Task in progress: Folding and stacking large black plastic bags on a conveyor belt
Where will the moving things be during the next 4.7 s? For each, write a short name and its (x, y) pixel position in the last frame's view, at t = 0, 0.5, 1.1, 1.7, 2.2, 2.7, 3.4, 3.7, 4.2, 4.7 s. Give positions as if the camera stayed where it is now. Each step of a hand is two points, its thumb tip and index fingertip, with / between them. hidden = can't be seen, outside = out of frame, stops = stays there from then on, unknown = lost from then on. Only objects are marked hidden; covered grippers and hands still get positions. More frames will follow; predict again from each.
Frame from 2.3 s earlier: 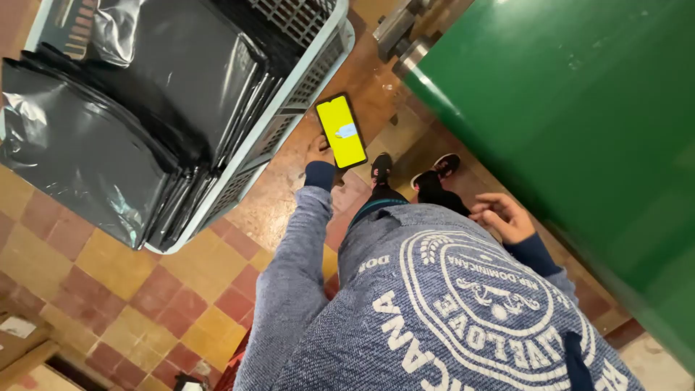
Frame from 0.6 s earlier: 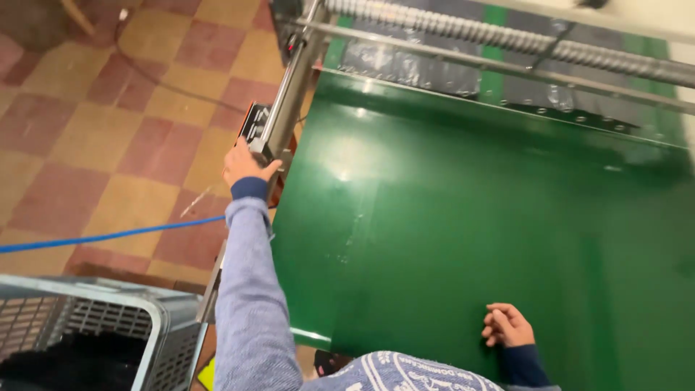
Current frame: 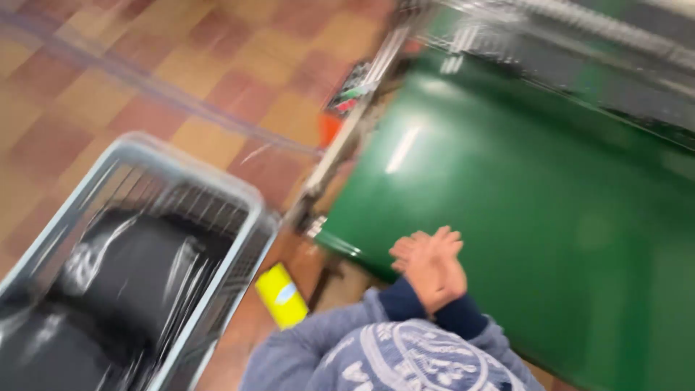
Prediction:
black plastic bag: (578, 15) (578, 15) (578, 15) (578, 15) (578, 15) (578, 15) (578, 15) (578, 15) (578, 15) (475, 198)
left hand: (434, 241)/(412, 234) outside/(5, 313) (79, 267)/(42, 275) (89, 265)/(61, 263) outside outside (465, 327)/(453, 307) (446, 315)/(443, 282) (391, 268)/(407, 237) (359, 282)/(367, 229)
right hand: (499, 243)/(476, 230) (181, 300)/(160, 265) (193, 257)/(183, 234) (478, 301)/(473, 296) (491, 390)/(500, 348) outside (549, 381)/(585, 358) (512, 361)/(551, 335) (482, 327)/(514, 297) (504, 374)/(499, 363)

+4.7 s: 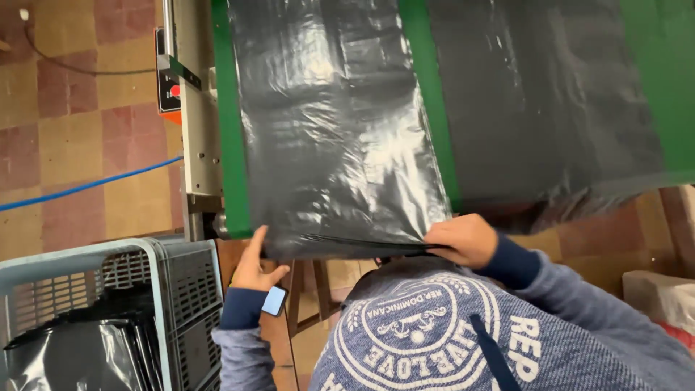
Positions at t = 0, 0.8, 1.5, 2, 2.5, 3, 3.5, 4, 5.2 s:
black plastic bag: (337, 125) (330, 79) (334, 71) (336, 70) (347, 122) (359, 156) (358, 143) (364, 147) (364, 147)
black plastic bag: (543, 109) (543, 109) (543, 109) (543, 109) (543, 109) (543, 109) (543, 109) (587, 97) (608, 30)
left hand: (288, 269)/(263, 223) (213, 63)/(213, 74) (282, 167)/(259, 164) (295, 51)/(321, 45) (272, 149)/(257, 129) (342, 182)/(348, 190) (319, 150)/(301, 147) (452, 217)/(434, 211) (456, 56)/(444, 32)
right hand: (429, 251)/(422, 245) outside outside outside (414, 142)/(408, 141) (370, 216)/(364, 209) (428, 180)/(417, 178) (581, 197)/(585, 201) (598, 28)/(611, 9)

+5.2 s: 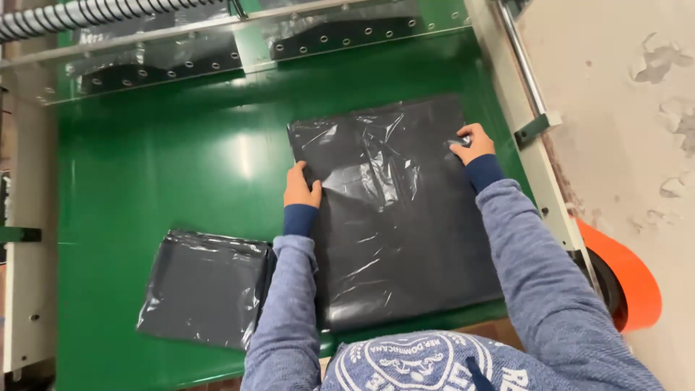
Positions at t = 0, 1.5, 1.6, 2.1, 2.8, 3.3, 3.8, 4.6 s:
black plastic bag: (206, 288) (206, 288) (206, 288) (206, 288) (206, 288) (206, 288) (206, 288) outside
black plastic bag: (393, 212) (427, 254) (415, 259) (418, 254) (434, 257) (433, 274) (223, 266) outside
left hand: (317, 179)/(302, 159) (352, 228)/(336, 209) (394, 227)/(388, 203) (364, 320)/(360, 319) (384, 255)/(369, 256) (375, 303)/(362, 300) (174, 273)/(164, 276) outside
right hand: (452, 142)/(460, 127) (453, 276)/(457, 251) (405, 246)/(410, 216) (404, 304)/(400, 266) (471, 279)/(468, 275) (455, 261)/(463, 239) (273, 270)/(286, 251) (107, 377)/(97, 370)

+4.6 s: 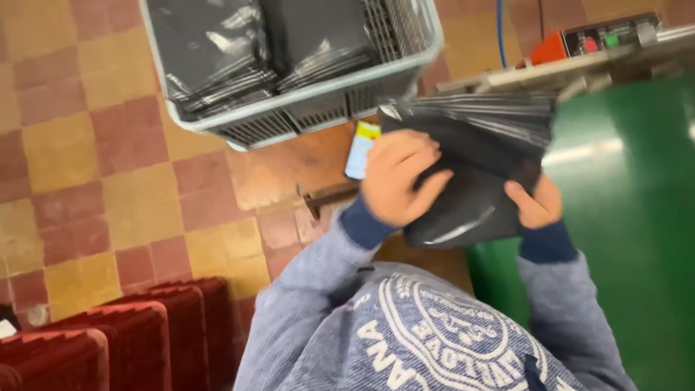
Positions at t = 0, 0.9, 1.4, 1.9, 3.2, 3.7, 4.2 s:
black plastic bag: (469, 168) (318, 40) (318, 40) (318, 40) hidden hidden hidden
black plastic bag: hidden hidden hidden hidden hidden (515, 209) (558, 247)
black plastic bag: hidden hidden hidden hidden (692, 372) (692, 372) outside
left hand: (448, 174)/(441, 156) (313, 165)/(312, 161) (312, 179)/(310, 175) (337, 185)/(336, 178) (475, 243)/(466, 236) (464, 208)/(452, 210) (427, 221)/(443, 208)
right hand: (512, 181)/(516, 169) (378, 150)/(375, 139) (375, 140)/(372, 127) (388, 191)/(392, 173) outside outside outside

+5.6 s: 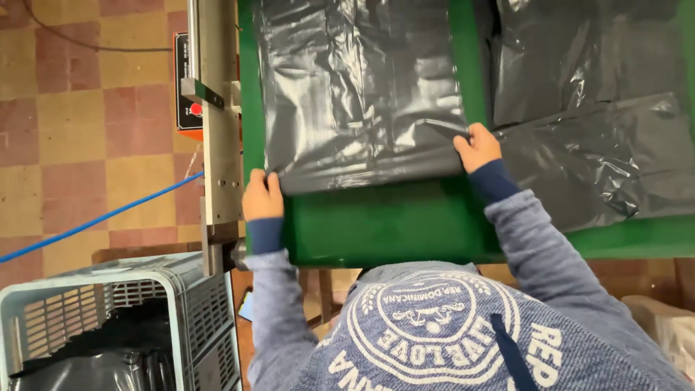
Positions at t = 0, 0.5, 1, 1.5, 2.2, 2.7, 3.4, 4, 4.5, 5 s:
black plastic bag: (361, 92) (358, 107) (352, 107) (355, 119) (359, 165) (393, 170) (379, 181) (387, 190) stops
black plastic bag: (592, 119) (592, 119) (592, 119) (592, 119) (592, 119) (592, 119) (577, 140) (557, 136) (590, 160) (549, 42)
left hand: (273, 176)/(267, 180) (283, 201)/(278, 207) (383, 132)/(368, 92) (313, 101)/(338, 92) (342, 141)/(339, 113) (341, 233)/(333, 233) (359, 193)/(339, 174) (480, 217)/(467, 215) (486, 248)/(466, 249) (469, 59)/(457, 73)
right hand: (456, 142)/(464, 139) (444, 119)/(455, 109) (409, 24)/(435, 29) unknown

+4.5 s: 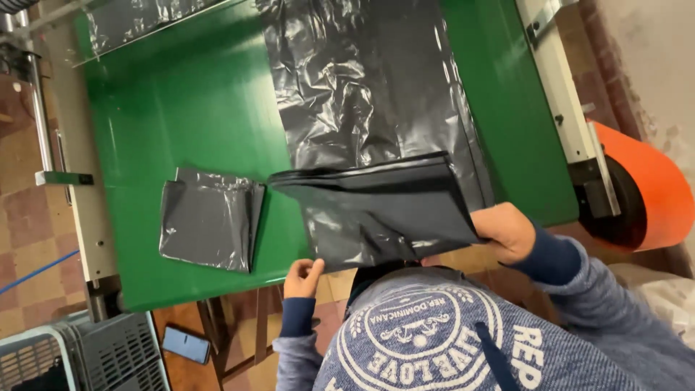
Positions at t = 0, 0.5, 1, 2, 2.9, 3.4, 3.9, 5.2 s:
black plastic bag: (375, 163) (366, 48) (366, 69) (379, 108) (391, 163) (422, 188) (450, 162) (253, 206)
left hand: (319, 258)/(309, 262) (278, 89)/(279, 102) (308, 179)/(292, 171) (412, 128)/(400, 95) (313, 176)/(291, 163) (408, 214)/(403, 221) (401, 147)/(380, 141) (151, 212)/(167, 215)
right hand: (445, 244)/(452, 240) outside (471, 137)/(486, 116) (416, 20)/outside (491, 176)/(479, 180) (405, 270)/(410, 247) (487, 179)/(479, 185) (282, 215)/(288, 200)

